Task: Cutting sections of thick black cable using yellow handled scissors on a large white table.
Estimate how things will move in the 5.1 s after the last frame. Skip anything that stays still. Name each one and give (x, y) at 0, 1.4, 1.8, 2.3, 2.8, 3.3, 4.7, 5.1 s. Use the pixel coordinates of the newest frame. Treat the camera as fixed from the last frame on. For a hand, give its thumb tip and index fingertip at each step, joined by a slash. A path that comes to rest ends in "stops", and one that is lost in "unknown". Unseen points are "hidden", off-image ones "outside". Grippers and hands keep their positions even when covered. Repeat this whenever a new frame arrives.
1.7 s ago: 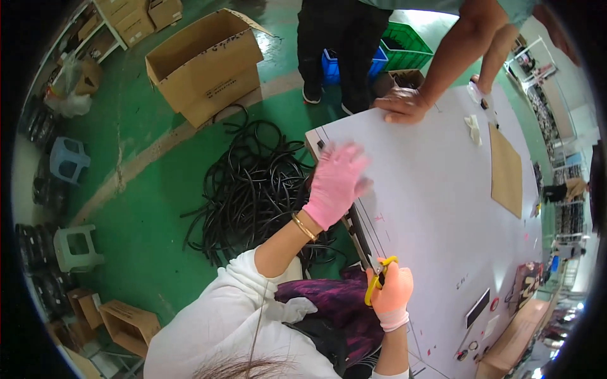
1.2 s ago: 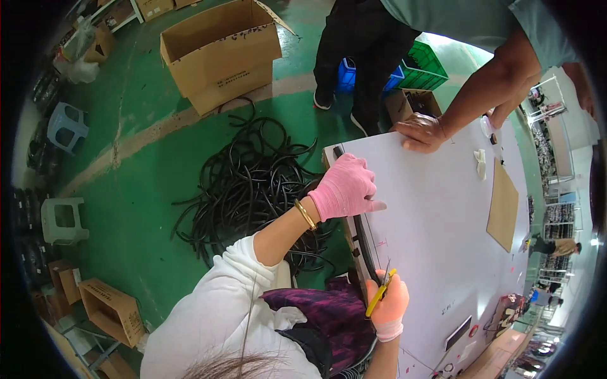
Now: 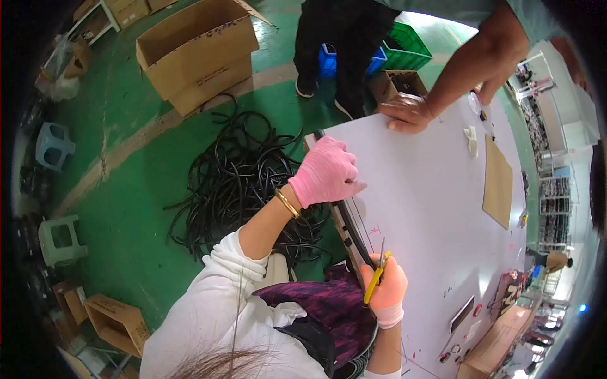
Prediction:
yellow handled scissors: (379, 269) (398, 323) (400, 321) (398, 318) (398, 315) (400, 318) (343, 352) (346, 356)
thick black cable: (350, 227) (365, 278) (366, 276) (365, 275) (370, 279) (372, 291) (385, 348) (397, 355)
left hand: (357, 188)/(340, 183) (333, 150)/(316, 147) (332, 148)/(314, 144) (332, 146)/(317, 144) (388, 330)/(396, 321) (387, 325)/(393, 315) (374, 339)/(375, 332) (377, 348)/(384, 353)
right hand: (365, 268)/(376, 260) (390, 331)/(399, 333) (390, 330)/(399, 333) (394, 330)/(399, 329) (395, 328)/(398, 327) (394, 330)/(399, 329) (337, 347)/(334, 346) (337, 355)/(333, 358)

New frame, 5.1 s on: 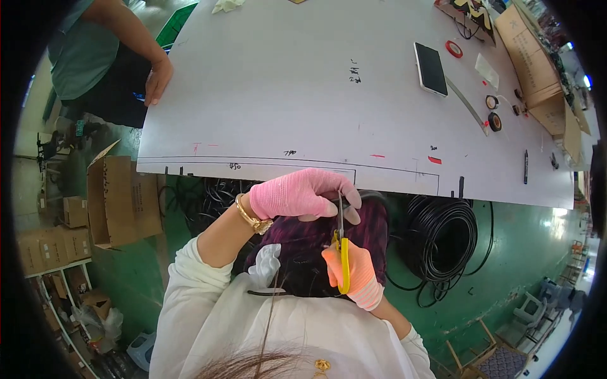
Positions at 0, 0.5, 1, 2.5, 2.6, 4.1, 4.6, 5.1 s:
yellow handled scissors: (342, 246) (391, 218) (335, 209) (301, 160) (301, 160) (401, 158) (378, 165) (376, 161)
thick black cable: (374, 195) (347, 215) (269, 183) (216, 159) (216, 159) (252, 166) (262, 166) (261, 172)
left hand: (324, 214)/(350, 209) (238, 185)/(244, 163) (212, 157)/(233, 155) (179, 142)/(175, 154) (179, 143)/(175, 155) (166, 152)/(156, 160) stops
right hand: (323, 255)/(331, 259) (368, 220)/(385, 219) (323, 213)/(327, 202) (294, 177)/(294, 164) (295, 177)/(295, 163) (384, 178)/(394, 173) (367, 176)/(390, 173) (367, 174)/(377, 179)

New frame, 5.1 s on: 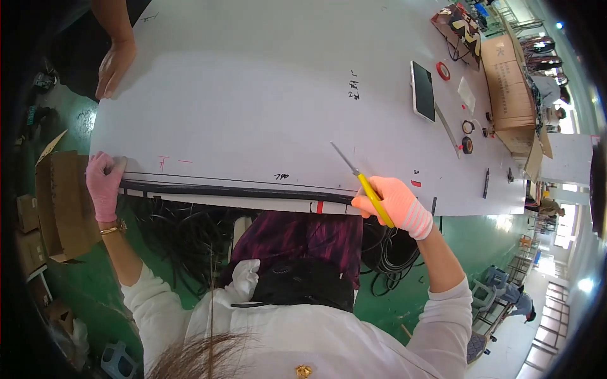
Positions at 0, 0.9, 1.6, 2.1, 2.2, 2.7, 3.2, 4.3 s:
yellow handled scissors: (366, 185) (352, 183) (340, 177) (340, 179) (341, 183) (340, 270) (329, 266) (330, 271)
thick black cable: (242, 192) (237, 194) (239, 183) (248, 184) (245, 186) (348, 216) (359, 233) (368, 237)
left hand: (119, 159)/(107, 171) (120, 159)/(107, 172) (336, 205)/(336, 186) (332, 199)/(329, 181) (330, 202)/(325, 185) (327, 225)/(322, 217) (333, 243)/(330, 237) (335, 247)/(354, 225)
right hand: (357, 198)/(364, 201) (351, 200)/(369, 189) (348, 191)/(360, 186) (350, 194)/(361, 187) (350, 198)/(360, 189) (320, 285)/(326, 270) (305, 276)/(312, 266) (313, 274)/(315, 274)

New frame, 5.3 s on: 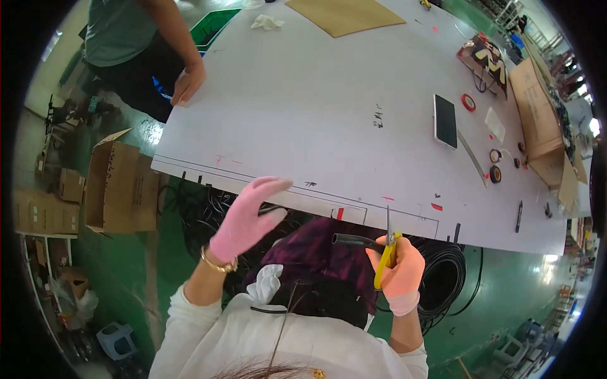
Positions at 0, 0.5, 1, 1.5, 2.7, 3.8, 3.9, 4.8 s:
yellow handled scissors: (388, 250) (364, 235) (339, 203) (327, 195) (317, 192) (389, 195) (386, 195) (371, 195)
thick black cable: (358, 241) (257, 196) (252, 156) (238, 170) (228, 174) (276, 194) stops
left hand: (288, 222)/(302, 189) (180, 150)/(191, 156) (207, 143)/(202, 142) (203, 146)/(197, 157) (194, 152)/(187, 164) (178, 156)/(168, 163) (178, 155)/(168, 162) (177, 152)/(166, 159)
right hand: (371, 252)/(382, 243) (354, 239)/(364, 230) (333, 208)/(340, 195) (325, 205)/(326, 190) (318, 201)/(318, 190) (380, 218)/(389, 215) (379, 214)/(392, 209) (377, 210)/(390, 205)

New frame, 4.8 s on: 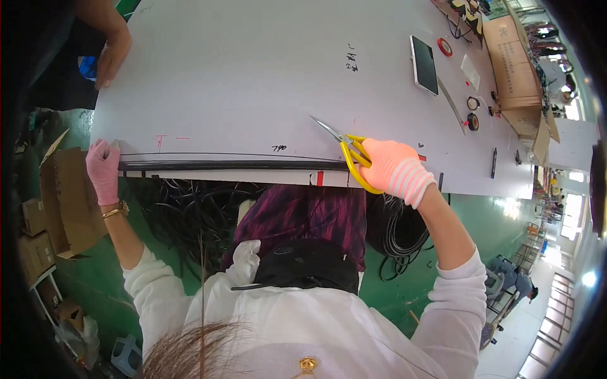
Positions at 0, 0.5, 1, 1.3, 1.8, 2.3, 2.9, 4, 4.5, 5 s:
yellow handled scissors: (349, 149) (341, 143) (340, 143) (375, 158) (335, 242) (332, 238) (338, 249) (309, 227) (338, 231) (301, 203)
thick black cable: (237, 164) (244, 168) (250, 166) (342, 168) (356, 195) (362, 202) (384, 210) (307, 188) (210, 208) (172, 144)
left hand: (116, 142)/(106, 156) (335, 176)/(336, 157) (337, 168)/(329, 150) (333, 174)/(327, 159) (330, 204)/(326, 197) (334, 213)/(328, 206) (340, 221)/(367, 203) (313, 232)/(323, 210) (79, 181)/(88, 154) (122, 138)/(105, 140)
right hand: (359, 166)/(372, 158) (354, 164)/(364, 155) (350, 164)/(360, 156) (373, 171)/(376, 167) (312, 255)/(321, 243) (310, 250)/(315, 241) (320, 256)/(325, 256) (306, 238)/(321, 232) (326, 251)/(329, 229) (302, 203)/(317, 204)

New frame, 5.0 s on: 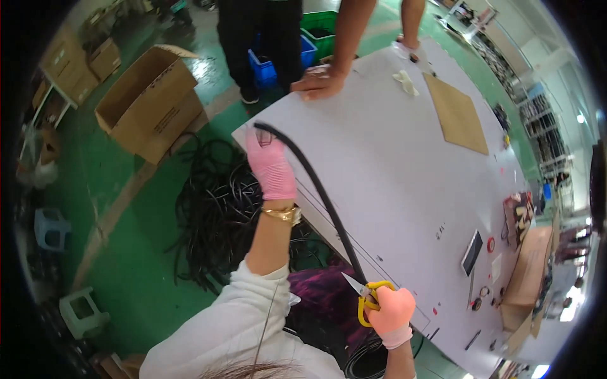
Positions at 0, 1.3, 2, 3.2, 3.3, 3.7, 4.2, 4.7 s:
yellow handled scissors: (367, 297) (391, 264) (396, 262) (399, 309) (405, 314) (404, 288) (400, 285) (399, 283)
thick black cable: (324, 197) (328, 209) (328, 207) (327, 250) (333, 253) (342, 245) (340, 243) (370, 261)
left hand: (277, 141)/(262, 124) (302, 155)/(287, 160) (299, 153)/(284, 159) (276, 142)/(261, 146) (274, 138)/(259, 142) (269, 134)/(251, 137) (266, 132)/(250, 134) (365, 260)/(377, 245)
right hand: (365, 297)/(379, 303) (381, 266)/(391, 260) (383, 264)/(387, 258) (387, 330)/(386, 325) (394, 330)/(393, 324) (399, 300)/(410, 301) (400, 297)/(408, 301) (399, 294)/(405, 296)

